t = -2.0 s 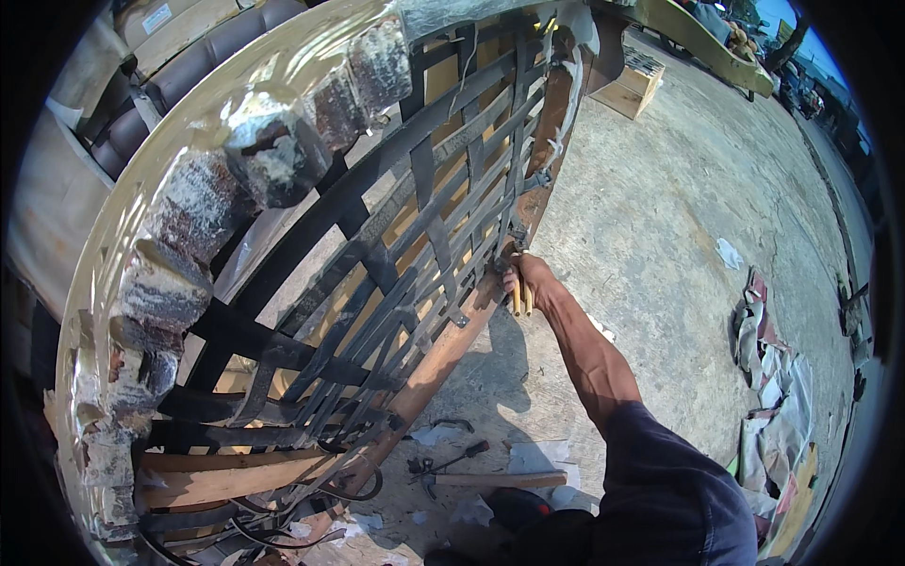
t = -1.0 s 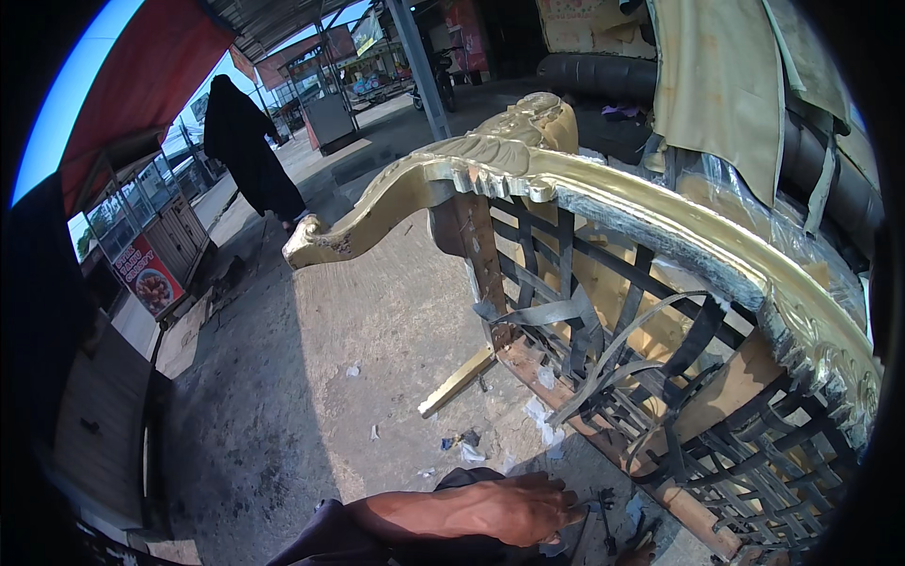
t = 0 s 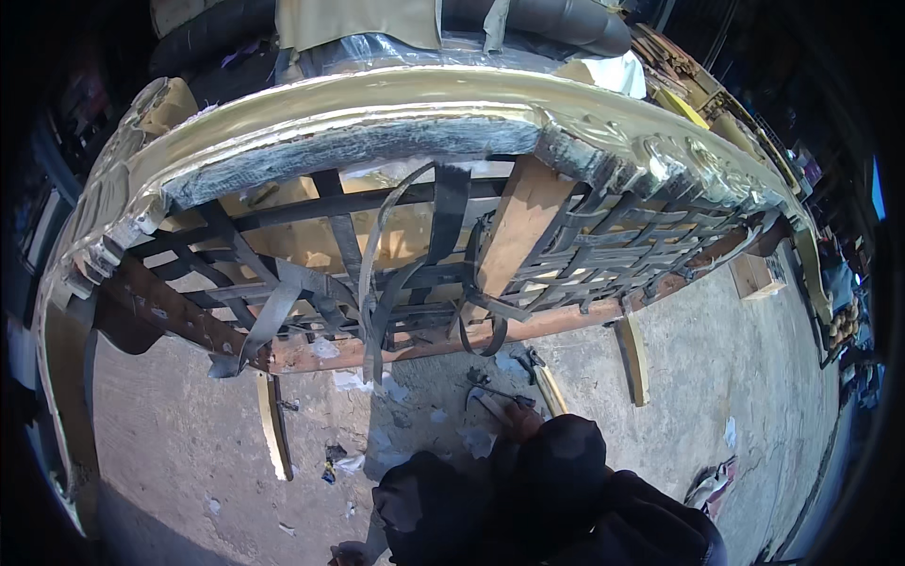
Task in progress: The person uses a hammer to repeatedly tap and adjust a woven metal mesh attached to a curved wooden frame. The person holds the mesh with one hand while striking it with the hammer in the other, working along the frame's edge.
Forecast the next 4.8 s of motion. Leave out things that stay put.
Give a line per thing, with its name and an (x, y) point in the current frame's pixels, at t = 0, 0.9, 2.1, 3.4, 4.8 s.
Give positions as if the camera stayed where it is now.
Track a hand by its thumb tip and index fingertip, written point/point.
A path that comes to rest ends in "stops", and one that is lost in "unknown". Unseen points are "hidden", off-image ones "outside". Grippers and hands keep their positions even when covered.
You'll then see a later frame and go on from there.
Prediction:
claw hammer with wooden handle: (496, 408) hidden (610, 394) hidden (615, 392)
left hand: (353, 543)/(334, 536) (429, 385)/(422, 376) (733, 368)/(749, 393) (467, 452)/(469, 452) (720, 184)/(677, 118)
right hand: (506, 423)/(508, 413) (596, 415)/(602, 409) (594, 418)/(598, 413) (591, 408)/(597, 397) (539, 421)/(543, 392)

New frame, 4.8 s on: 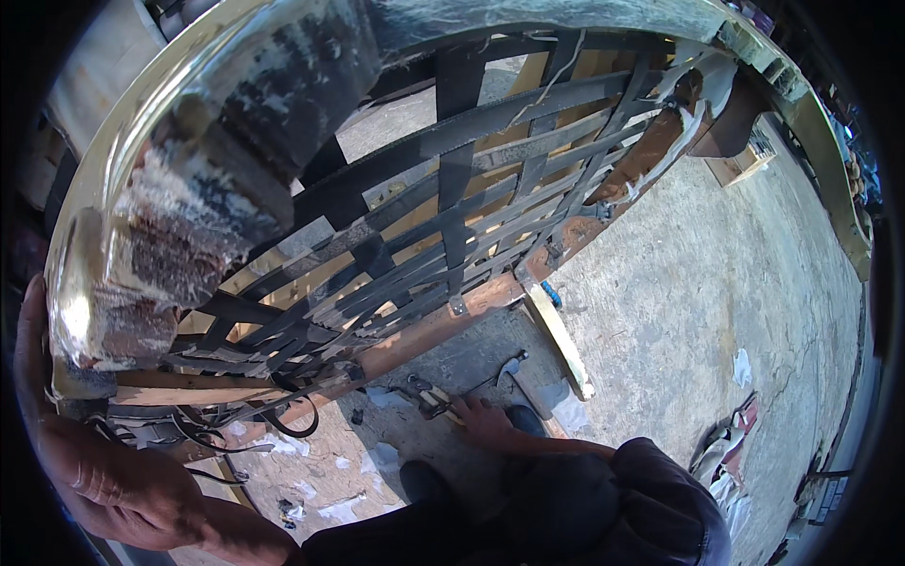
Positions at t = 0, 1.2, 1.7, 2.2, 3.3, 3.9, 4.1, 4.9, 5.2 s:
yellow-handled pincers: (447, 406) (447, 406) (447, 406) (447, 406) (461, 390) (523, 295) (504, 296) (539, 302) (519, 281)
dark metal screwdriver: (495, 375) (506, 339) (506, 336) (511, 327) (542, 372) stops
right hand: (461, 431)/(457, 396) (512, 352)/(507, 340) (509, 349)/(506, 332) (507, 347)/(504, 328) (474, 413)/(476, 388) (533, 300)/(533, 296) (519, 295)/(523, 291) (531, 309)/(524, 290) (511, 303)/(506, 276)

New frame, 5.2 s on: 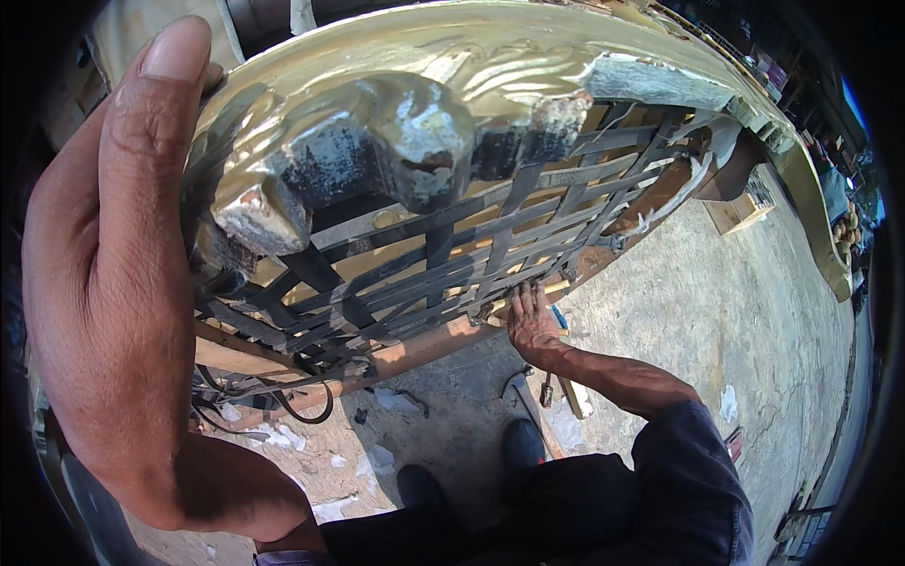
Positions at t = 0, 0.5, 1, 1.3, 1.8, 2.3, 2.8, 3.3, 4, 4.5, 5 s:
yellow-handled pincers: (526, 301) (500, 328) (475, 357) (524, 336) (480, 363) (498, 357) (497, 342) (494, 345) (574, 353) (599, 355) (627, 345)
left hand: (165, 200)/(182, 53) (177, 210)/(180, 58) (224, 230)/(189, 57) (249, 240)/(190, 54) (300, 266)/(188, 44) (418, 487)/(212, 1) (400, 517)/(212, 6) (142, 173)/(167, 90) (104, 247)/(131, 118) (475, 349)/(485, 323) (465, 345)/(468, 319)
right hand: (517, 321)/(514, 296) (505, 327)/(523, 318) (467, 350)/(462, 374) (522, 359)/(529, 350) (479, 355)/(470, 371) (488, 342)/(484, 355) (484, 341)/(487, 348) (493, 369)/(503, 363) (531, 400)/(542, 379) (529, 411)/(543, 383) (542, 422)/(546, 397)

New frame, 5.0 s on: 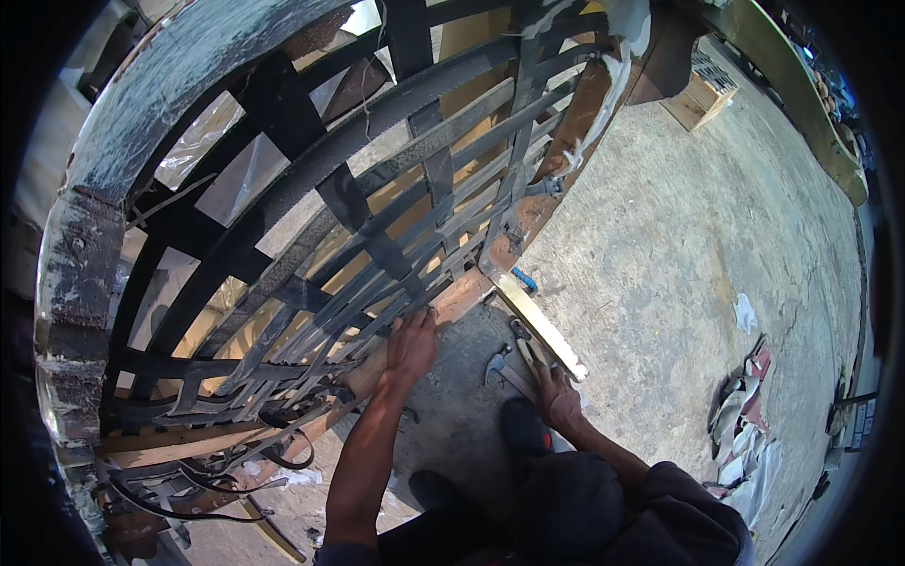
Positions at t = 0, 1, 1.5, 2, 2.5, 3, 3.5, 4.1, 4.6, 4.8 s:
claw hammer with wooden handle: (518, 383) (518, 380) (524, 378) (528, 391) (581, 399) (584, 355) (554, 340) (576, 332) stops
dark metal screwdriver: hidden (525, 356) (463, 343) (473, 339) (482, 322) (483, 301) stops
left hand: (435, 337)/(431, 309) (519, 393)/(523, 365) (486, 371)/(494, 348) (497, 357)/(505, 347) (507, 335)/(515, 327) (518, 297)/(513, 287) (517, 290)/(506, 281) (520, 297)/(497, 282) (513, 297)/(492, 281) (512, 298)/(492, 281)
right hand: (542, 391)/(539, 363) (525, 387)/(534, 373) (504, 376)/(511, 357) (531, 409)/(541, 390) (577, 415)/(581, 404) (573, 372)/(573, 365) (558, 331)/(563, 312) (561, 327)/(559, 322) (564, 317)/(562, 318) (560, 319)/(558, 320)

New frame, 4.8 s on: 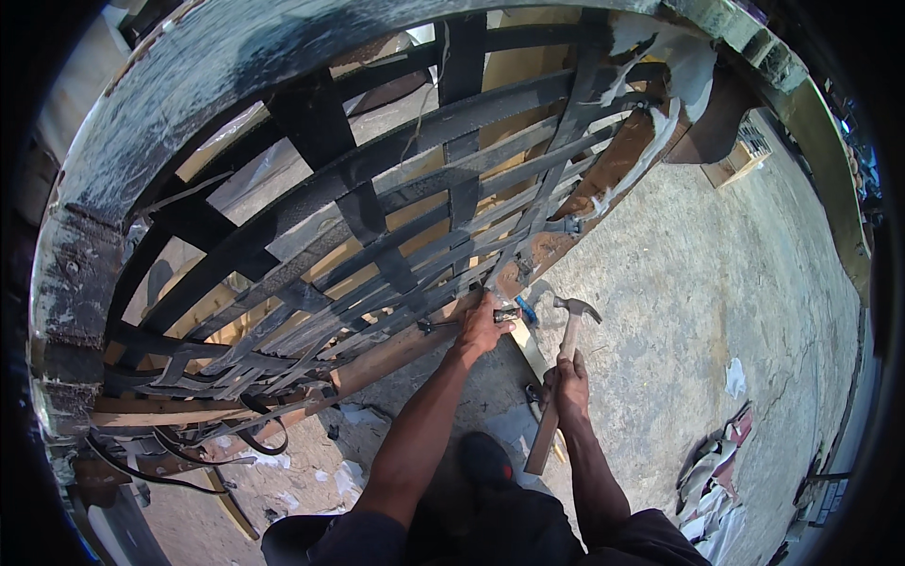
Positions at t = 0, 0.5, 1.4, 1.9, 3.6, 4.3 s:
yellow-handled pincers: (537, 408) (537, 408) hidden hidden (511, 428) (416, 331)
claw hammer with wooden handle: (563, 371) (561, 368) (548, 377) (537, 390) (493, 427) (493, 427)
dark metal screwdriver: (477, 320) (473, 315) (476, 315) (470, 321) (426, 329) (428, 322)
left hand: (509, 325)/(492, 305) (506, 327)/(490, 308) (509, 330)/(494, 307) (506, 329)/(492, 305) (434, 332)/(430, 318) (431, 328)/(426, 310)
right hand: (552, 356)/(550, 356) (553, 355)/(552, 357) (550, 358)/(550, 359) (539, 364)/(540, 367) (539, 447)/(543, 424) (476, 331)/(464, 307)

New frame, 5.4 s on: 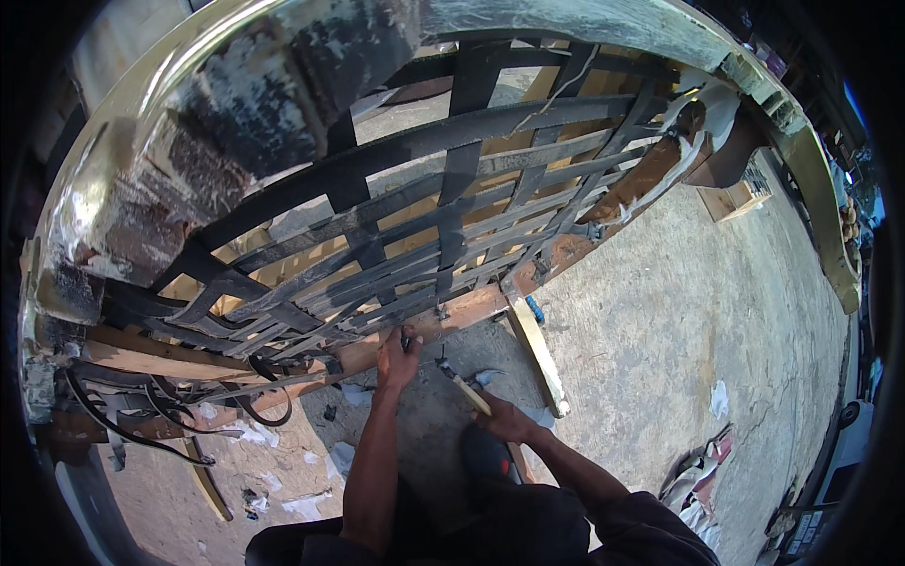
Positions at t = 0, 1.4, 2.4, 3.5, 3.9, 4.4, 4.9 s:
yellow-handled pincers: (468, 391) (536, 359) (446, 295) (465, 299) (509, 319) (456, 300) (460, 313)
dark metal screwdriver: (407, 341) (459, 336) (447, 327) (446, 326) (433, 328) (453, 329) (461, 329)
left hand: (419, 337)/(409, 329) (469, 336)/(461, 333) (456, 348)/(448, 324) (454, 343)/(448, 312) (450, 341)/(445, 313) (463, 347)/(450, 313) (465, 343)/(457, 318)
right hand: (474, 414)/(473, 393) (535, 389)/(534, 375) (468, 311)/(468, 310) (472, 308)/(471, 299) (526, 333)/(516, 321) (470, 306)/(470, 299) (475, 313)/(476, 300)

